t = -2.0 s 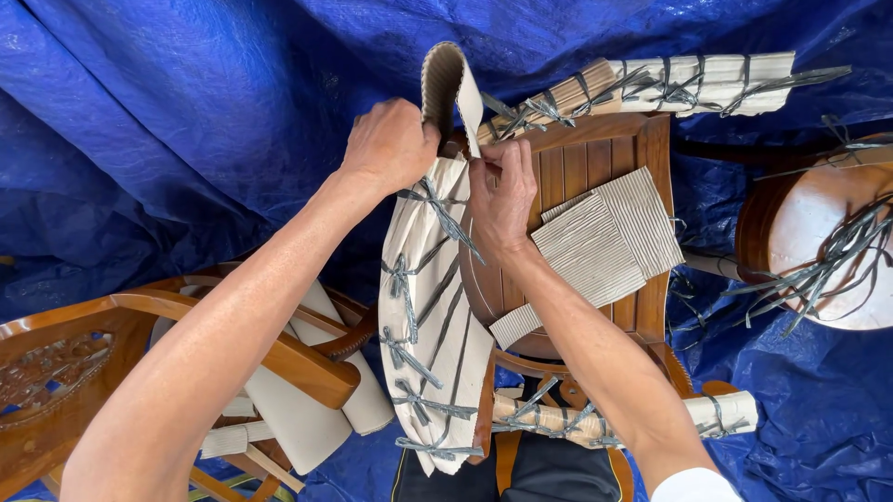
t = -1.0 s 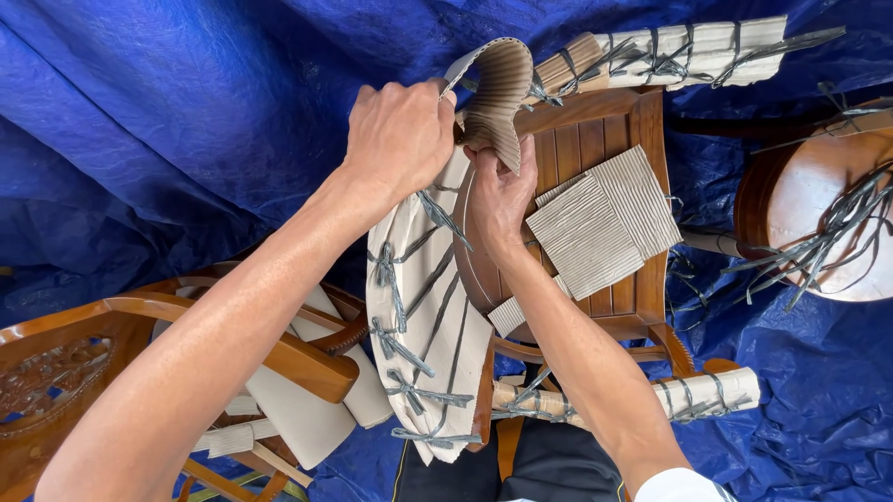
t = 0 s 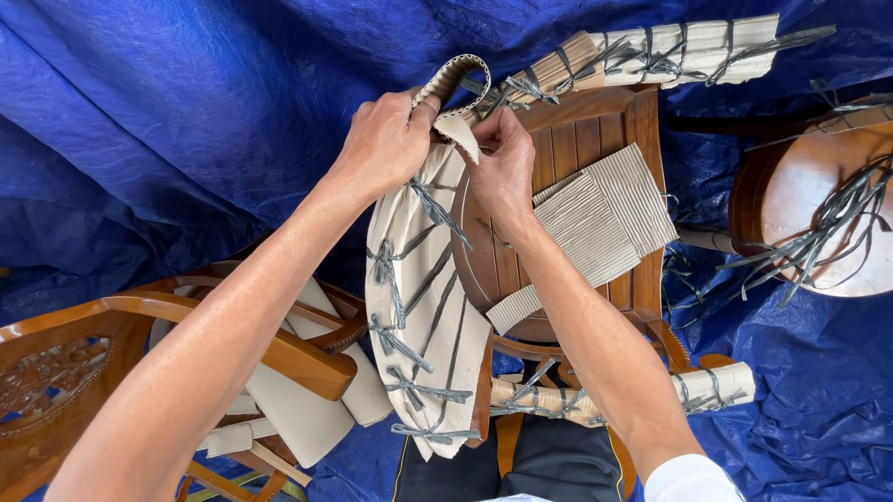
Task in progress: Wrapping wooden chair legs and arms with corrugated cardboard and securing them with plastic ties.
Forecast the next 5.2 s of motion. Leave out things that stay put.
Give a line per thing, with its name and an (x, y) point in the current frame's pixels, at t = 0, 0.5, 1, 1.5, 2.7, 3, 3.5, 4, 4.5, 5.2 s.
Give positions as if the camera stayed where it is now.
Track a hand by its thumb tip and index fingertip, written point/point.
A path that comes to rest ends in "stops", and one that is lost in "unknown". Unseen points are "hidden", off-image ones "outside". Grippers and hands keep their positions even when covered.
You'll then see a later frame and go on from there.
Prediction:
curled corrugated cardboard piece: (458, 98) (466, 88) (465, 84) (459, 76) (460, 78) (453, 75) (439, 79) (423, 82) (429, 81) (434, 91)
left hand: (431, 99)/(433, 120) (433, 94)/(423, 119) (429, 99)/(428, 115) (426, 99)/(429, 119) (429, 91)/(420, 123) (425, 92)/(419, 132) (411, 101)/(407, 120) (390, 123)/(376, 117) (409, 108)/(396, 123) (397, 129)/(390, 105)
right hand: (452, 137)/(473, 138) (447, 169)/(454, 163) (460, 146)/(460, 104) (458, 134)/(444, 100) (463, 120)/(476, 114) (472, 117)/(479, 113) (463, 128)/(461, 117) (464, 108)/(448, 99) (468, 117)/(453, 109) (479, 121)/(458, 109)

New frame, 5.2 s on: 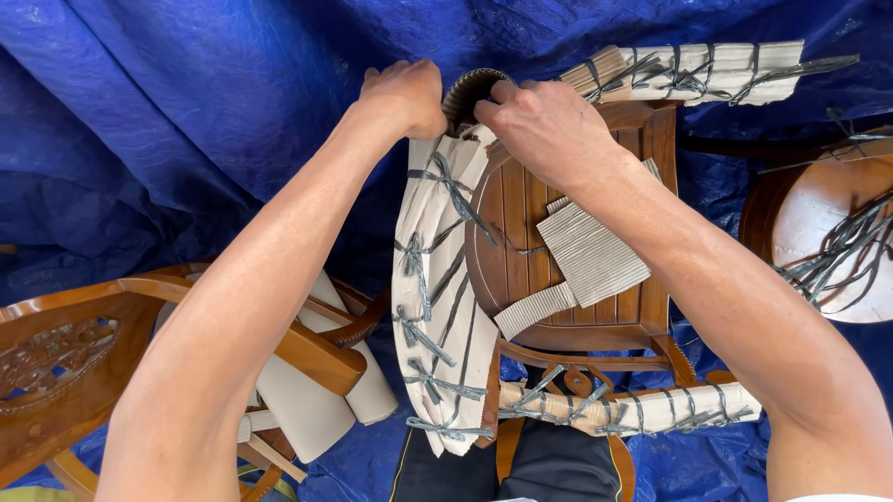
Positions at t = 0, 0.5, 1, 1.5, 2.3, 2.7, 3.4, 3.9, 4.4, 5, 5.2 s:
curled corrugated cardboard piece: (472, 91) (474, 85) (469, 82) (466, 76) (480, 79) (482, 91) (500, 107) (498, 106) (484, 104) stops
left hand: (429, 127)/(424, 102) (450, 119)/(443, 115) (436, 133)/(436, 125) (440, 155)/(435, 137) (444, 126)/(434, 92) (449, 96)/(438, 98) (473, 95)/(495, 73) (458, 93)/(485, 85) (487, 108)/(470, 87) (493, 105)/(473, 87) (483, 106)/(464, 85)
right hand: (516, 123)/(496, 111) (508, 123)/(500, 118) (492, 117)/(477, 112) (490, 112)/(473, 108) (494, 135)/(476, 120) (527, 81)/(499, 47) (508, 134)/(525, 91) (489, 123)/(489, 148) (500, 126)/(492, 125) (489, 126)/(485, 133) (490, 128)/(488, 130)

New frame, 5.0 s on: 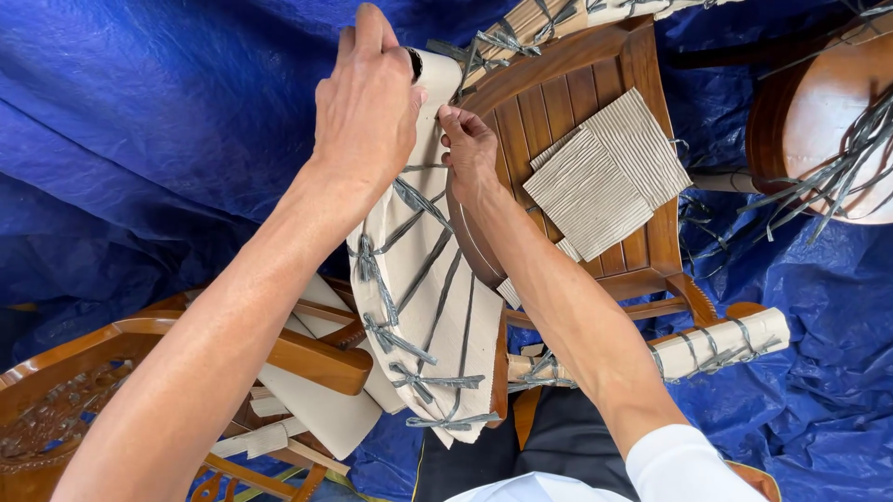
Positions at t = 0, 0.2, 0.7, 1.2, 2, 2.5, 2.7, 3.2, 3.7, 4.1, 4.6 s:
curled corrugated cardboard piece: (431, 84) (425, 89) (423, 91) (418, 83) (402, 93) (415, 90) (416, 97) (404, 98) (426, 84) (393, 92) (356, 101)
left hand: (420, 91)/(394, 77) (411, 95)/(385, 76) (387, 89)/(384, 74) (407, 108)/(382, 111) (355, 99)/(374, 80) (398, 78)/(414, 61) (402, 81)/(417, 72) (398, 78)/(400, 45) (427, 80)/(397, 62) (449, 65)/(435, 46) (429, 112)/(423, 82)
right hand: (441, 109)/(440, 117) (441, 112)/(441, 114) (452, 113)/(441, 67) (437, 109)/(444, 78) (438, 102)/(436, 68) (446, 103)/(438, 75) (438, 120)/(444, 81) (446, 113)/(441, 112) (443, 91)/(444, 109) (435, 114)/(439, 129) (550, 267)/(550, 256)

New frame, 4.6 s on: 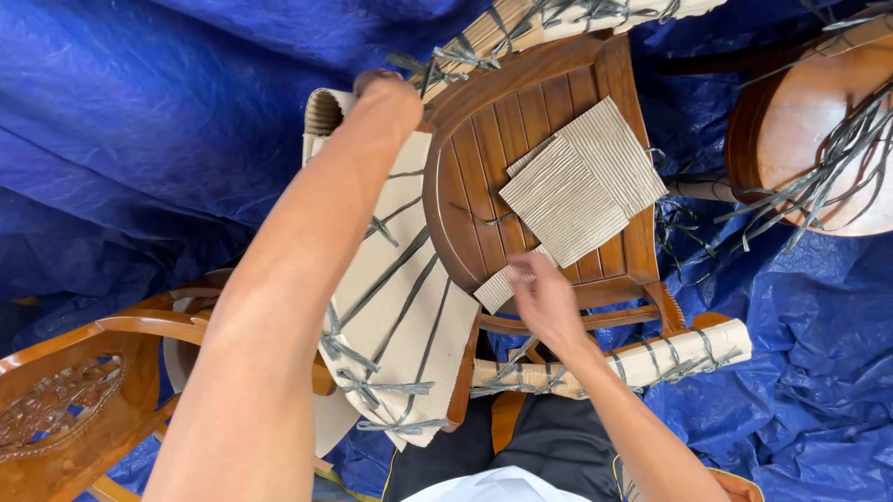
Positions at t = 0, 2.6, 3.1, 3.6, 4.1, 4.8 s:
square corrugated cardboard sheet: (564, 201) (564, 201) (565, 175) (594, 266) (501, 443) (493, 436)
partly wrapped wooden chair: (505, 226) (508, 276) (491, 218) stops
right hand: (517, 273)/(518, 263) (582, 311)/(595, 300) (575, 207)/(628, 154) (613, 292)/(627, 296) (519, 491)/(523, 465) (510, 479)/(497, 408)

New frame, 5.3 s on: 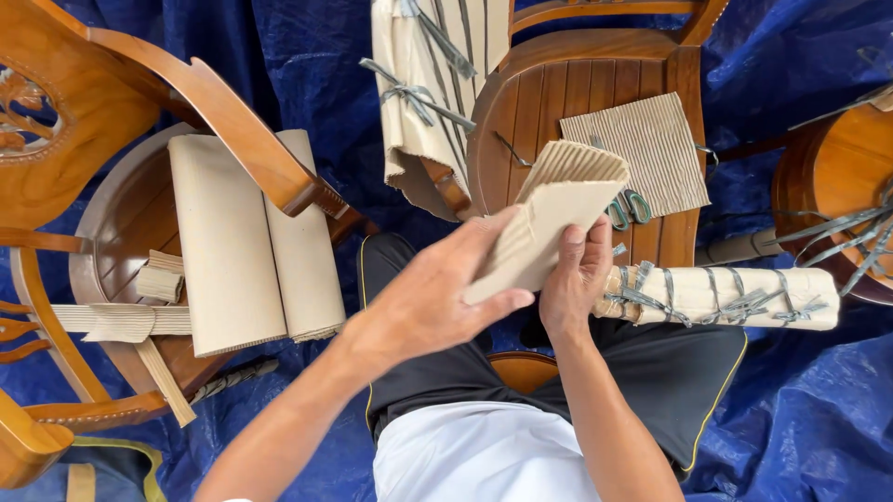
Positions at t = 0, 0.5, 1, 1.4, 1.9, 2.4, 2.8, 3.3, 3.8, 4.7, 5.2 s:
square corrugated cardboard sheet: (547, 220) (638, 218) (424, 238) (442, 231) (454, 218) (456, 218) (457, 216) (462, 207) (455, 206) (448, 213) (440, 222)
left hand: (526, 298)/(514, 209) (419, 150)/(437, 136) (439, 141)/(444, 140) (431, 145)/(430, 142) (438, 144)/(433, 149) (424, 150)/(436, 143) (429, 148)/(437, 145) (439, 149)/(456, 144) (428, 168)/(438, 158) (402, 174)/(428, 149) (440, 168)/(440, 154)
right hand: (579, 233)/(572, 211) (653, 240)/(648, 192) (460, 264)/(475, 225) (428, 261)/(467, 206) (458, 231)/(462, 200) (486, 250)/(468, 198) (486, 242)/(466, 199) (484, 235)/(475, 192) (471, 238)/(475, 188) (479, 243)/(467, 193) (445, 257)/(469, 200)

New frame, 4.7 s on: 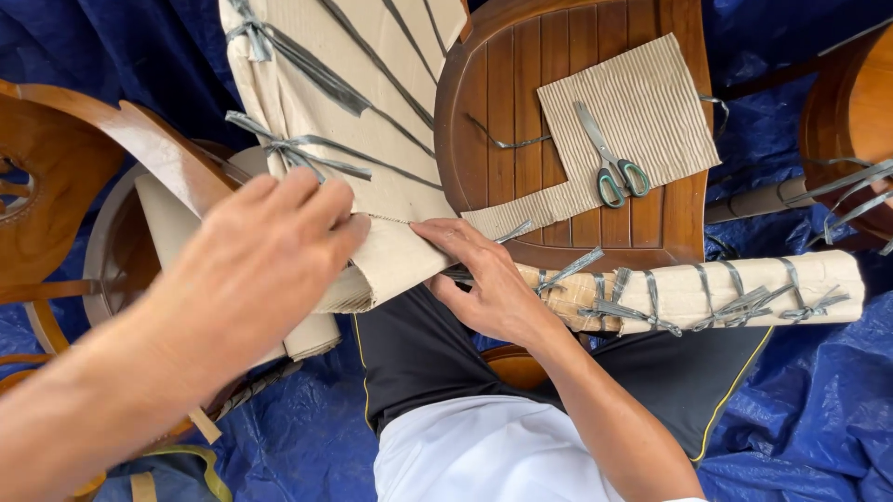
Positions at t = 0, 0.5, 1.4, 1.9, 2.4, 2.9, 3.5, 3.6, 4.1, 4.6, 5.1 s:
square corrugated cardboard sheet: (391, 262) (385, 272) (380, 270) (393, 265) (400, 260) (381, 282) (369, 273) (364, 276) (343, 299) (336, 314) (342, 310)
left hand: (317, 242)/(344, 206) (379, 204)/(379, 187) (337, 236)/(366, 204) (390, 211)/(392, 204) (428, 206)/(426, 198) (445, 207)/(451, 185) (382, 167)/(368, 160) (316, 217)/(302, 199) (336, 248)/(327, 238) (323, 236)/(323, 223) (331, 239)/(315, 226)
right hand: (436, 283)/(415, 227) (391, 317)/(422, 231) (390, 301)/(419, 240) (413, 280)/(415, 235) (436, 262)/(423, 227) (434, 253)/(429, 238) (414, 253)/(422, 256) (412, 254)/(419, 255) (402, 258)/(406, 246) (371, 273)/(378, 243) (384, 257)/(377, 234)

